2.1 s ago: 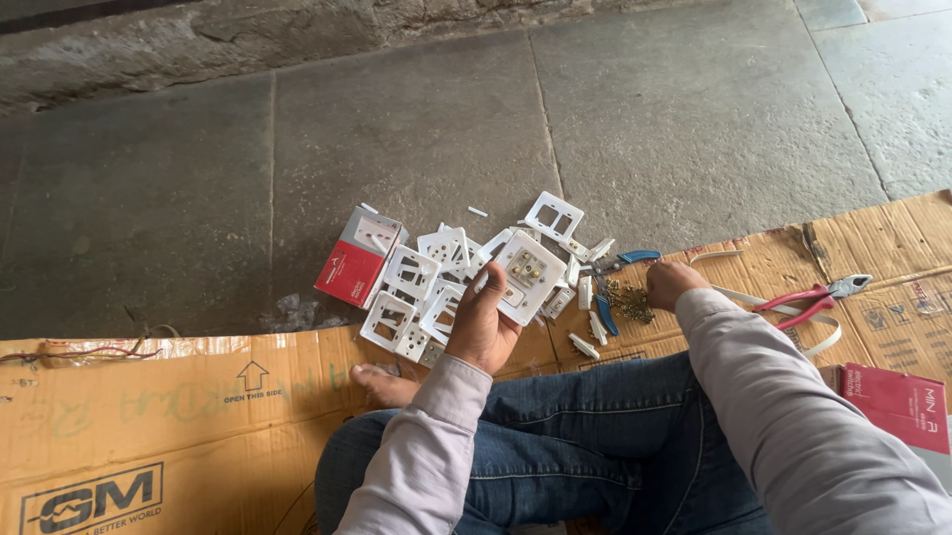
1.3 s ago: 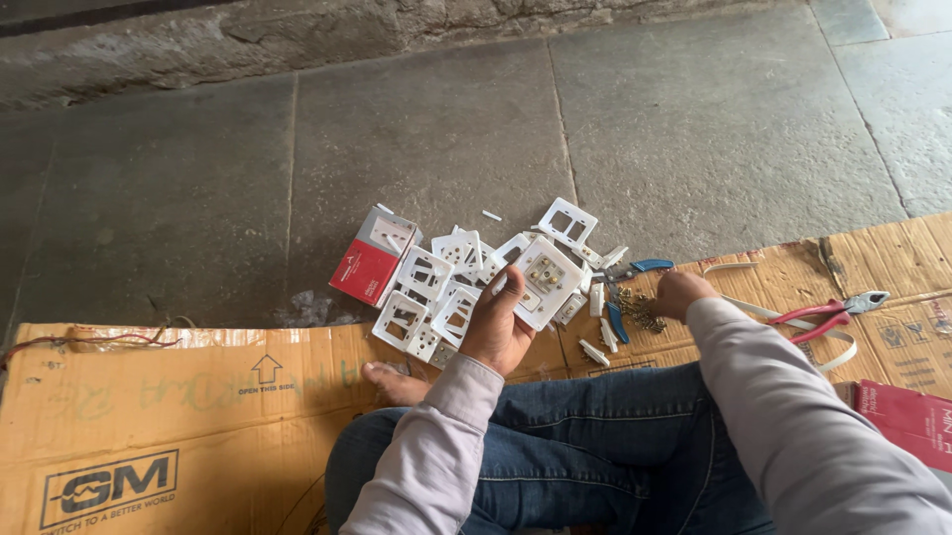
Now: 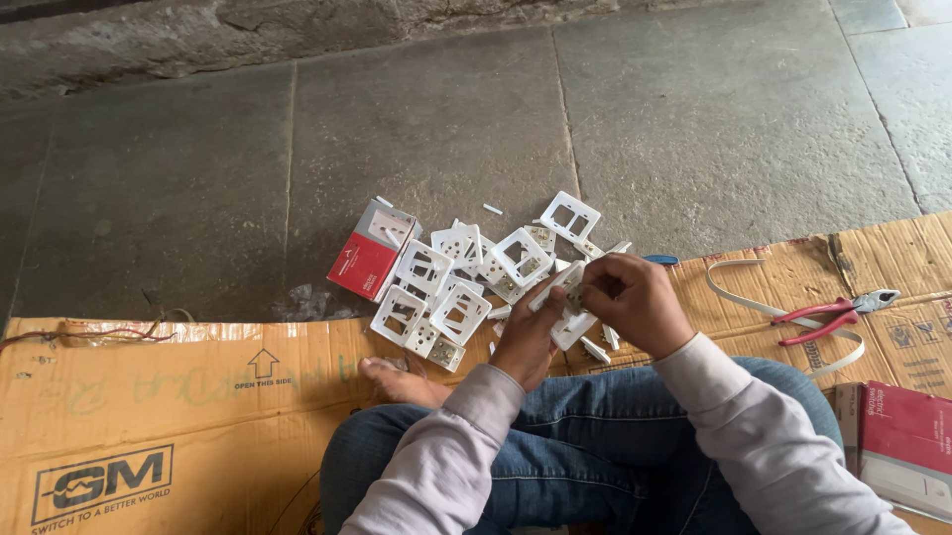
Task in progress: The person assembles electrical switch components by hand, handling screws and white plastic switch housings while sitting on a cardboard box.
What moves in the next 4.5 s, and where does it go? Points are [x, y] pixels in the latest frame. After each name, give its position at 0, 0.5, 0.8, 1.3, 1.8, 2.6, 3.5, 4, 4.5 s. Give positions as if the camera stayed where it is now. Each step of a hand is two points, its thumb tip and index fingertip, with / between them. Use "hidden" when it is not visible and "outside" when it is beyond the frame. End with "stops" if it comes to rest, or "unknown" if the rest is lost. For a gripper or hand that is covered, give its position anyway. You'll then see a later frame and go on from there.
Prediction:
white switch and socket assembly: [567, 303] [556, 293] [553, 292] [556, 292] [560, 295] [554, 287] [564, 293] [559, 290] [572, 294]
left hand: [556, 289]/[564, 275] [536, 279]/[557, 266] [533, 277]/[550, 263] [540, 278]/[552, 264] [549, 282]/[558, 266] [524, 274]/[553, 266] [535, 279]/[557, 266] [528, 275]/[552, 262] [536, 277]/[563, 267]
right hand: [584, 293]/[587, 282] [605, 293]/[602, 284] [587, 295]/[582, 286] [584, 299]/[592, 280] [583, 300]/[594, 282] [587, 305]/[583, 290] [592, 309]/[589, 298] [587, 317]/[588, 300] [604, 279]/[610, 267]

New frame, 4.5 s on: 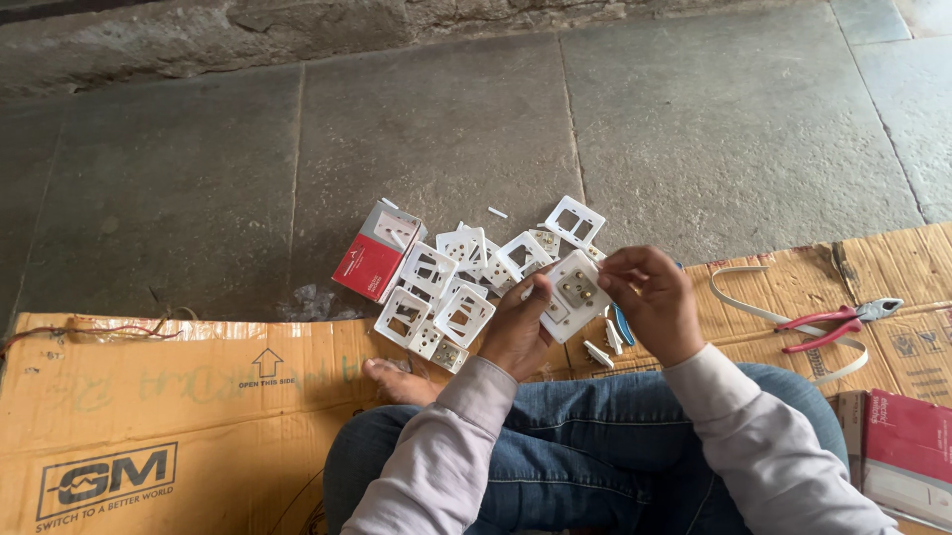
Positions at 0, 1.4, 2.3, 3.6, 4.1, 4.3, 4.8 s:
left hand: [537, 277]/[564, 267] [570, 306]/[567, 275] [568, 313]/[566, 287] [567, 316]/[568, 289] stops
right hand: [605, 279]/[611, 267] [577, 276]/[588, 260] [593, 288]/[577, 275] [592, 288]/[587, 277] [591, 290]/[581, 283] stops

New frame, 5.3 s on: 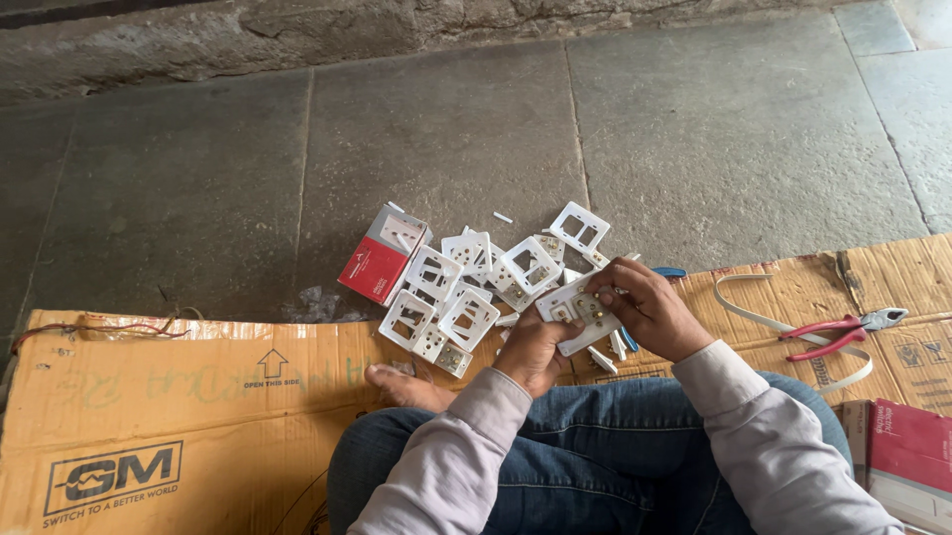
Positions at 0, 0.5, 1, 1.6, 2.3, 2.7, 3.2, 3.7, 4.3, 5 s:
white switch and socket assembly: [580, 311] [581, 309] [572, 308] [571, 308] [558, 295] [562, 296] [570, 296] [566, 290] [564, 298] [568, 297]
left hand: [579, 322]/[579, 294] [579, 321]/[578, 294] [576, 320]/[577, 294] [572, 320]/[575, 294] [557, 316]/[556, 277] [560, 315]/[563, 279] [577, 307]/[575, 272] [575, 302]/[575, 270] [579, 317]/[579, 270] [576, 317]/[580, 276]
right hand: [600, 294]/[591, 288] [601, 295]/[586, 283] [600, 298]/[584, 281] [595, 297]/[582, 283] [674, 301]/[668, 295] [665, 301]/[673, 297] [581, 293]/[585, 284] [564, 297]/[575, 292] [589, 307]/[556, 297] [586, 302]/[556, 295]

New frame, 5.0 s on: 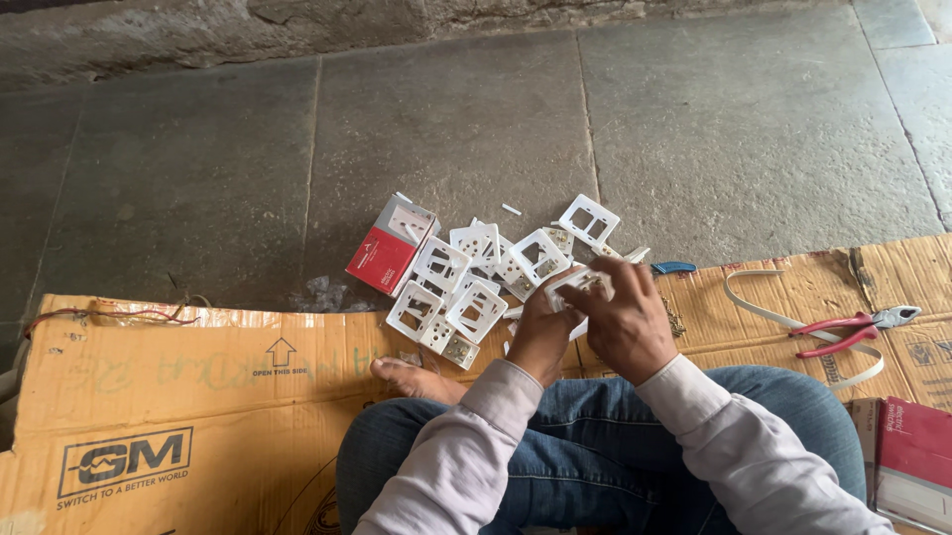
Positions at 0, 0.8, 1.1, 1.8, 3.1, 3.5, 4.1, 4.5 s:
white switch and socket assembly: [574, 293] [559, 281] [550, 276] [573, 272] [580, 275] stops
left hand: [582, 313]/[587, 272] [557, 293]/[557, 265] [550, 291]/[548, 263] [567, 281]/[564, 251] [571, 281]/[572, 253] stops
right hand: [593, 297]/[563, 290] [692, 314]/[694, 314] [674, 310]/[679, 305] [679, 257]/[683, 257] [599, 313]/[587, 302] stops

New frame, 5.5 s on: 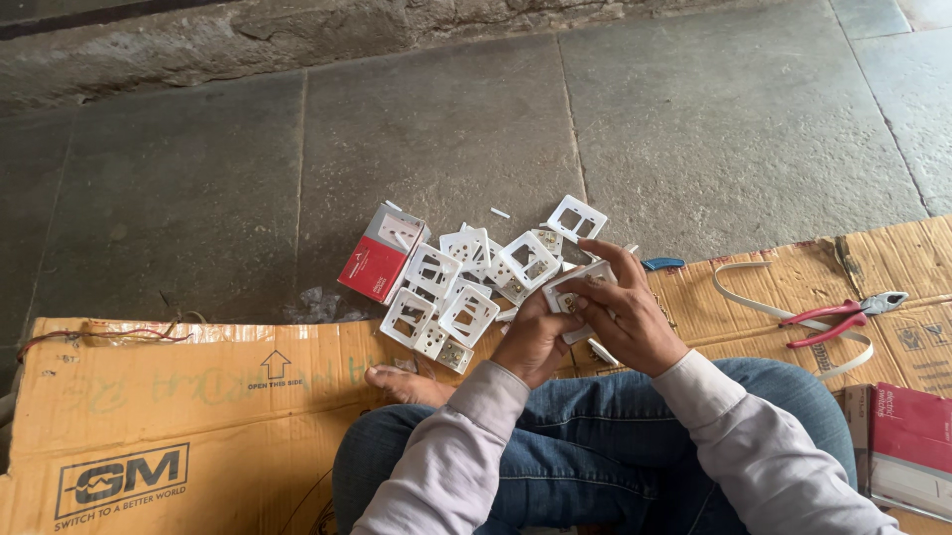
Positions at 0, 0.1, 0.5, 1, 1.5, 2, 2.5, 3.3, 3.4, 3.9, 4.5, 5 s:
white switch and socket assembly: [582, 297] [583, 298] [582, 300] [572, 297] [612, 273] [713, 243] [720, 249] stops
white plastic faceplate: [530, 260] [530, 260] [530, 260] [530, 260] [530, 260] [530, 260] [537, 255] [512, 290] [496, 282] [525, 282] [537, 275] [543, 284]
white socket module: hidden hidden hidden hidden hidden hidden hidden [547, 300] [552, 280] [551, 288] [567, 275] [564, 277]
left hand: [583, 310]/[590, 276] [583, 317]/[593, 277] [584, 319]/[594, 275] [572, 308]/[569, 264] [583, 318]/[562, 241] [506, 278]/[510, 249] [530, 277]/[530, 276] [482, 267]/[486, 268] [474, 264]/[475, 261] [513, 270]/[509, 260] [548, 281]/[517, 252] [565, 298]/[550, 267]
right hand: [583, 303]/[567, 291] [586, 298]/[572, 289] [588, 296]/[579, 292] [629, 263]/[612, 280] [643, 265]/[638, 258] [729, 251]/[723, 248] [665, 242]/[668, 235] [540, 318]/[542, 282] [548, 303]/[556, 254] [546, 322]/[546, 257] [560, 293]/[572, 249] [573, 294]/[571, 250]

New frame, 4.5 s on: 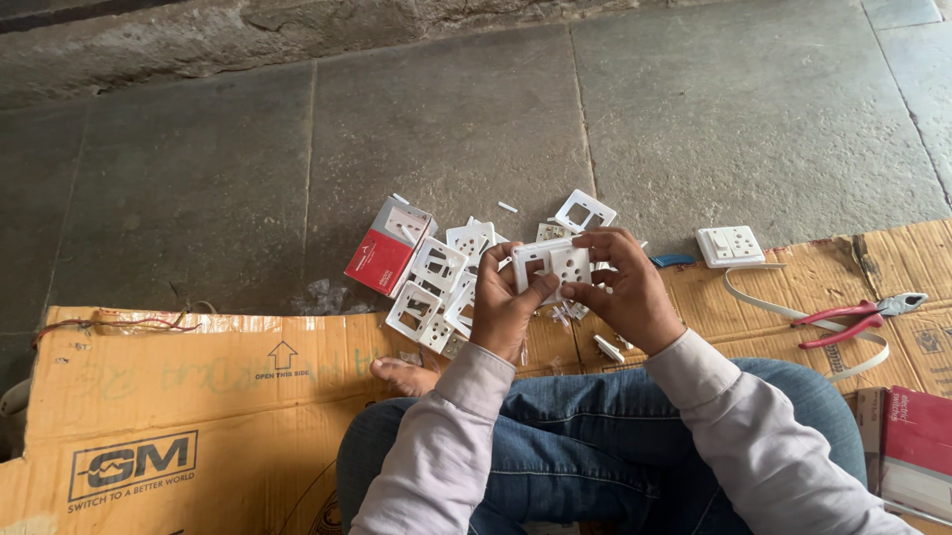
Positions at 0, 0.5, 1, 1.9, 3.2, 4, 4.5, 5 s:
white plastic faceplate: [537, 269] [544, 278] [520, 269] [525, 274] [553, 286] [547, 283] [553, 293] [557, 303]
white socket module: [571, 270] [567, 272] [535, 258] [548, 263] [568, 279] [565, 274] [569, 284] [572, 296]
left hand: [551, 276]/[521, 247] [568, 294]/[554, 262] [532, 268]/[521, 247] [540, 274]/[534, 256] [561, 284]/[558, 260] [556, 282]/[553, 257] [568, 293]/[566, 267] [565, 291]/[569, 277]
right hand: [564, 288]/[576, 244] [576, 289]/[575, 245] [649, 276]/[653, 287] [615, 260]/[619, 257] [650, 280]/[653, 290] [604, 288]/[597, 279] [587, 311]/[587, 303] [587, 319]/[591, 310]

